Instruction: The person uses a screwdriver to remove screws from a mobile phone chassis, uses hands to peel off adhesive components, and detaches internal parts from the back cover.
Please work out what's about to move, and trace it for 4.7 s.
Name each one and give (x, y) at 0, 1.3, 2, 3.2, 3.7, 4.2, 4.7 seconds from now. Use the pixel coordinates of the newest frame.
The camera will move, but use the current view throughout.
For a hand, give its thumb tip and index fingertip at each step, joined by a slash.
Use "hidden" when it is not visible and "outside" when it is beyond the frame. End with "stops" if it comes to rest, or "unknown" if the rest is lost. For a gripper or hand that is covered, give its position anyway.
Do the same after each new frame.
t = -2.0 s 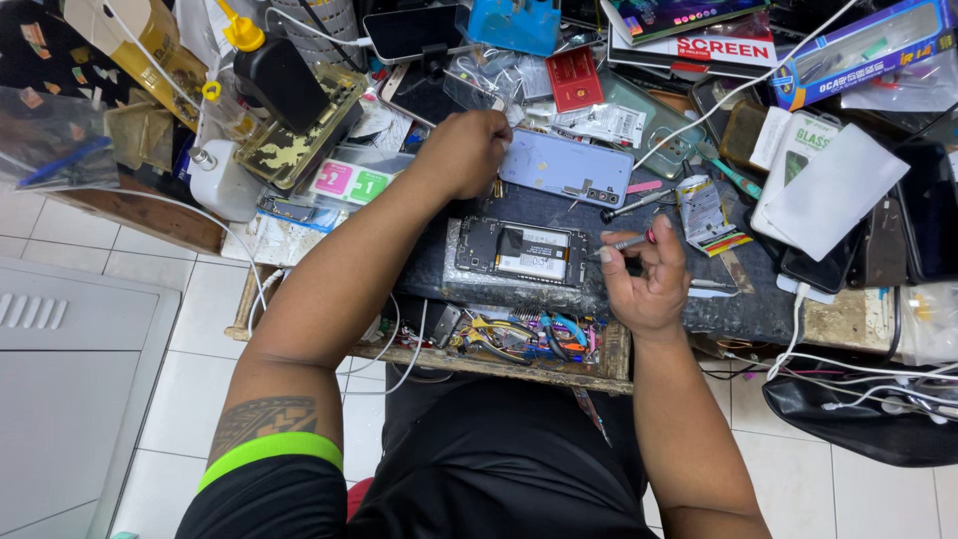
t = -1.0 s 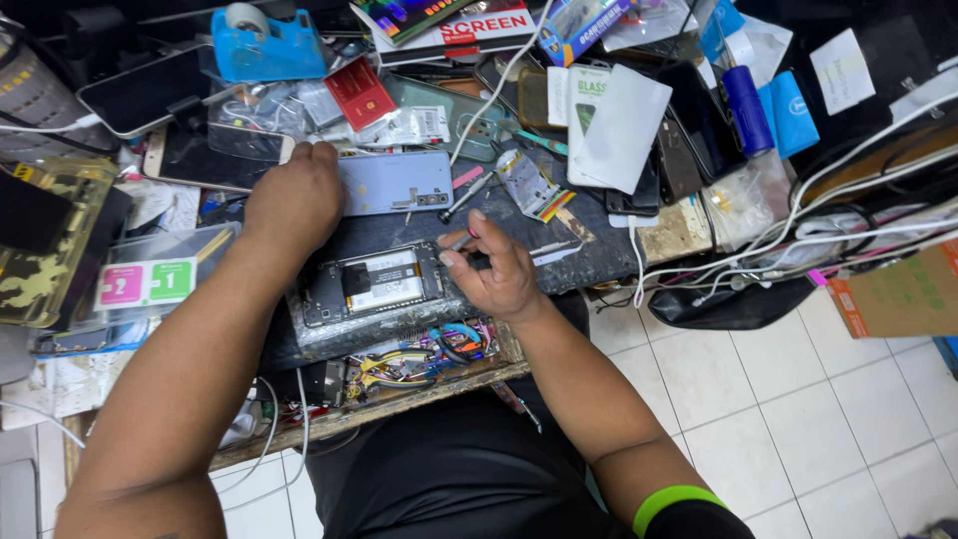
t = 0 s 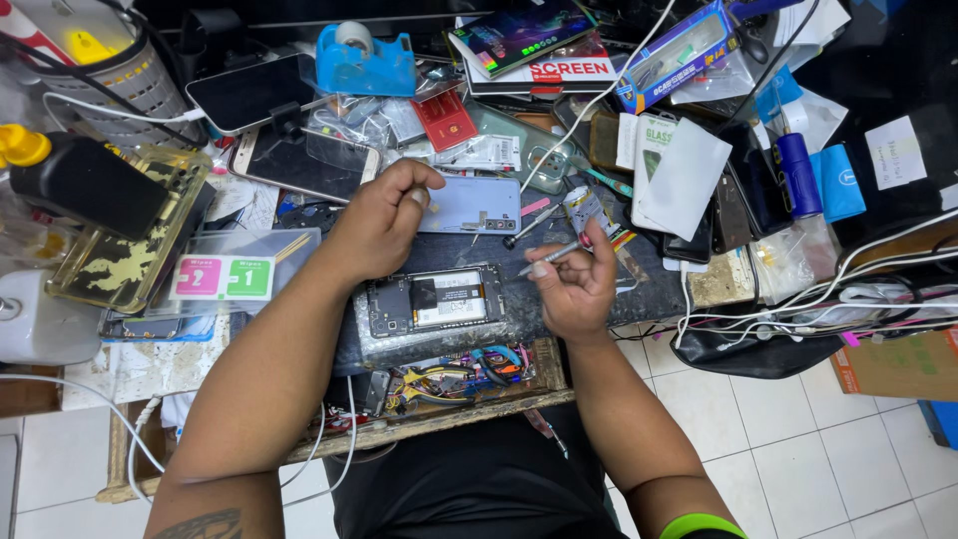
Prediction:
silver precision screwdriver with red cap: (554, 256) (549, 221) (542, 219) (538, 219) (495, 247) (493, 259) (495, 260)
left hand: (422, 197)/(436, 184) (459, 237)/(463, 202) (461, 235)/(462, 203) (454, 230)/(448, 193) (451, 286)/(479, 230) (447, 295)/(494, 235) (448, 295)/(494, 239)
right hand: (541, 268)/(590, 223) (529, 233)/(604, 196) (525, 232)/(600, 193) (513, 225)/(589, 204) (483, 267)/(511, 214) (488, 276)/(493, 232) (489, 277)/(497, 235)

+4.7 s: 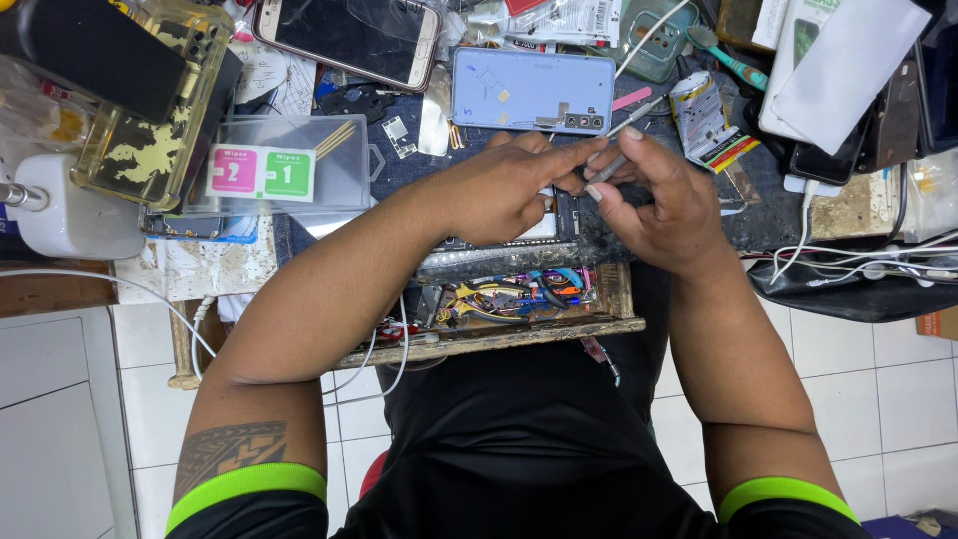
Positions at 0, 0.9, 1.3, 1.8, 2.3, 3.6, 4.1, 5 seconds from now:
silver precision screwdriver with red cap: (609, 168) (624, 159) (618, 166) (616, 172) (618, 169) (717, 141) (722, 142) (724, 149)
left hand: (533, 204)/(605, 134) (524, 223)/(569, 148) (523, 223)/(565, 163) (522, 224)/(563, 169) (520, 223)/(560, 168) (462, 84)/(469, 47) (473, 78)/(473, 53) (450, 16)/(459, 44)
right hand: (592, 188)/(624, 134) (598, 179)/(648, 124) (600, 185)/(644, 129) (595, 186)/(637, 133) (592, 184)/(643, 133) (684, 156)/(780, 119) (687, 155)/(785, 116) (695, 161)/(795, 126)

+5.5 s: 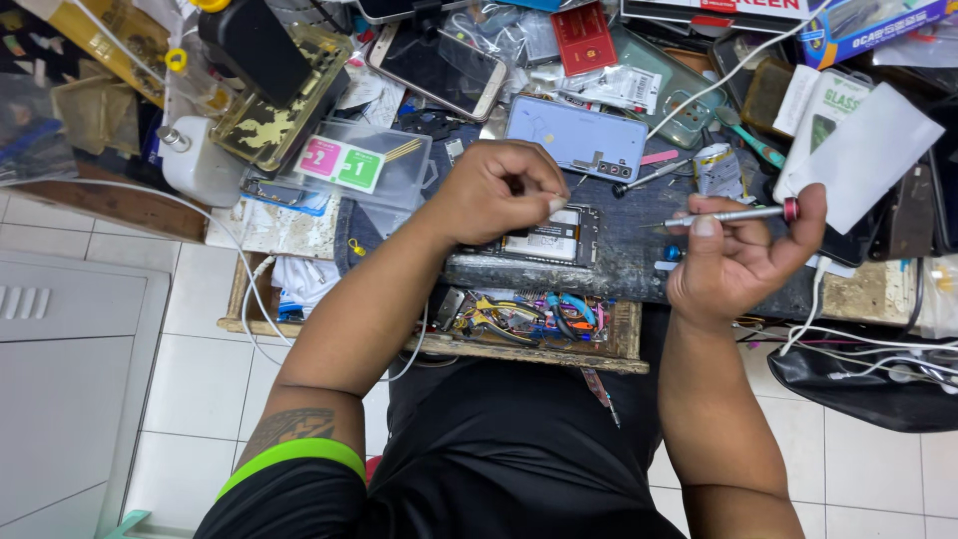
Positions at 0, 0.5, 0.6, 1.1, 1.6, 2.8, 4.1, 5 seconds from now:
silver precision screwdriver with red cap: (729, 216) (691, 219) (688, 221) (698, 231) (675, 245) (618, 223) (609, 227) (620, 225)
left hand: (557, 204)/(552, 199) (560, 220)/(560, 217) (559, 219)/(567, 215) (560, 232)/(556, 228) (577, 247)/(564, 241) (555, 251)/(583, 251) (470, 248)/(477, 207) (486, 266)/(477, 198)
right hand: (706, 218)/(807, 199) (668, 227)/(780, 194) (667, 230)/(779, 198) (673, 237)/(787, 207) (648, 251)/(773, 233) (603, 236)/(638, 189) (605, 240)/(631, 194) (598, 237)/(632, 191)

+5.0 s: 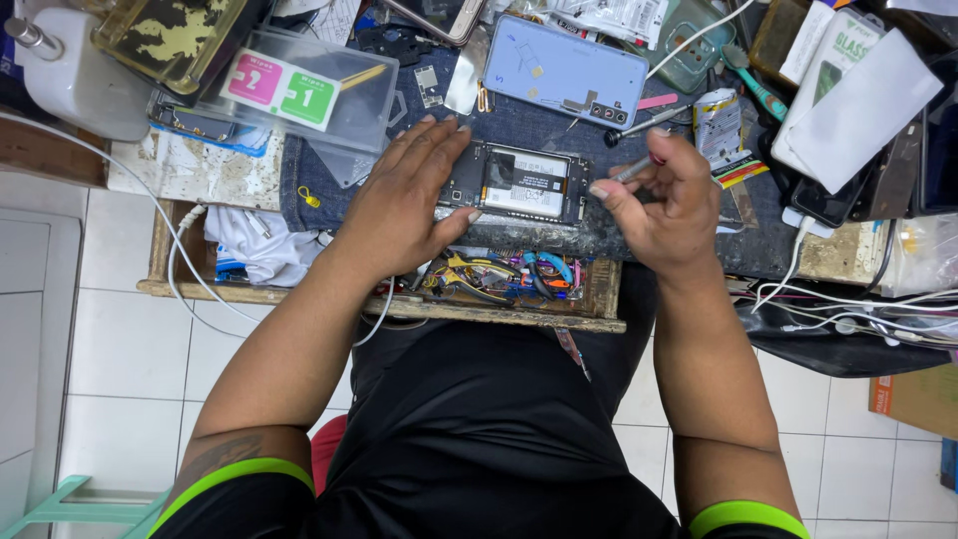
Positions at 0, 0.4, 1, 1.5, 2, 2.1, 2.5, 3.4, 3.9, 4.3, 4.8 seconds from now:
silver precision screwdriver with red cap: (632, 171) (633, 167) (625, 175) (707, 177) stops
left hand: (472, 215)/(462, 131) (472, 214)/(460, 132) (468, 210)/(458, 123) (473, 164)/(473, 123) (497, 13)/(509, 4) (494, 10)/outside (483, 93)/(518, 37) (510, 45)/(493, 56) (501, 56)/(495, 65) (523, 58)/(512, 54) (517, 78)/(509, 66)
right hand: (603, 184)/(653, 130) (606, 183)/(662, 128) (602, 184)/(661, 142) (679, 188)/(782, 173) (680, 186)/(775, 165) (681, 190)/(777, 169) (680, 186)/(773, 165) (681, 183)/(770, 159) (681, 185)/(771, 161) stops

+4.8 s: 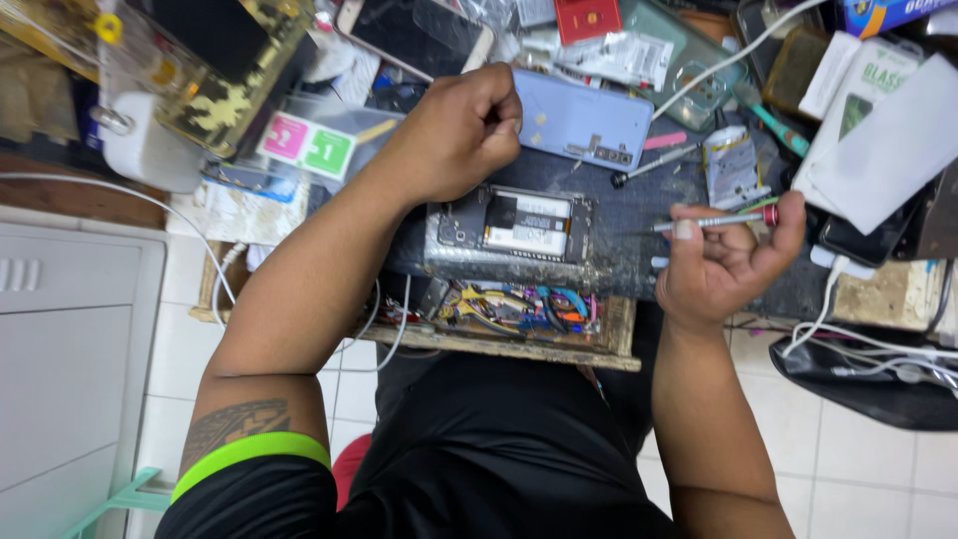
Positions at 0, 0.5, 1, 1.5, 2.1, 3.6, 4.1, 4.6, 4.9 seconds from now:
silver precision screwdriver with red cap: (714, 222) (708, 214) (657, 259) (674, 271) (651, 268) (591, 253) (578, 247) (627, 243) (645, 213)
left hand: (509, 130)/(500, 120) (534, 208)/(526, 196) (551, 264)/(541, 246) (554, 265)/(543, 250) (557, 263)/(547, 246) (513, 263)/(527, 248) (506, 258)/(513, 232) (522, 258)/(528, 235) (515, 256)/(521, 231)
right hand: (690, 224)/(786, 206) (683, 216)/(790, 200) (625, 268)/(754, 249) (641, 278)/(775, 265) (620, 276)/(738, 261) (575, 265)/(605, 228) (573, 260)/(602, 217) (613, 259)/(650, 222) (626, 240)/(643, 233)

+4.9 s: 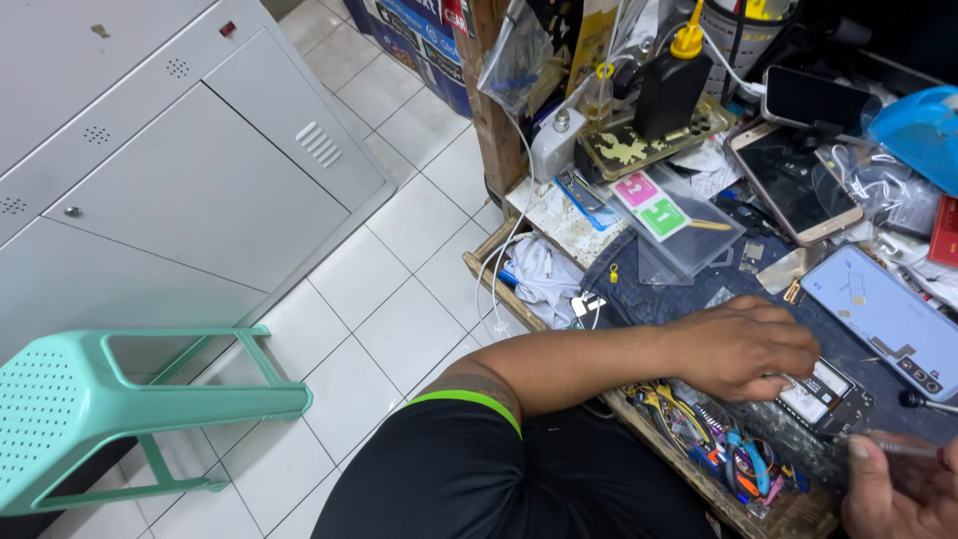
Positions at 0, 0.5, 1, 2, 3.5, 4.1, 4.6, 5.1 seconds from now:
silver precision screwdriver with red cap: (907, 449) (880, 471) outside outside hidden outside outside outside
left hand: (777, 391)/(802, 377) (777, 403)/(804, 395) (851, 286)/(871, 279) (907, 286)/(886, 276) (885, 280)/(886, 297) (944, 414)/outside (935, 352)/(938, 352) (822, 378)/(837, 383)
right hand: (859, 456)/(892, 465) (847, 466)/(936, 466) outside outside outside outside outside outside

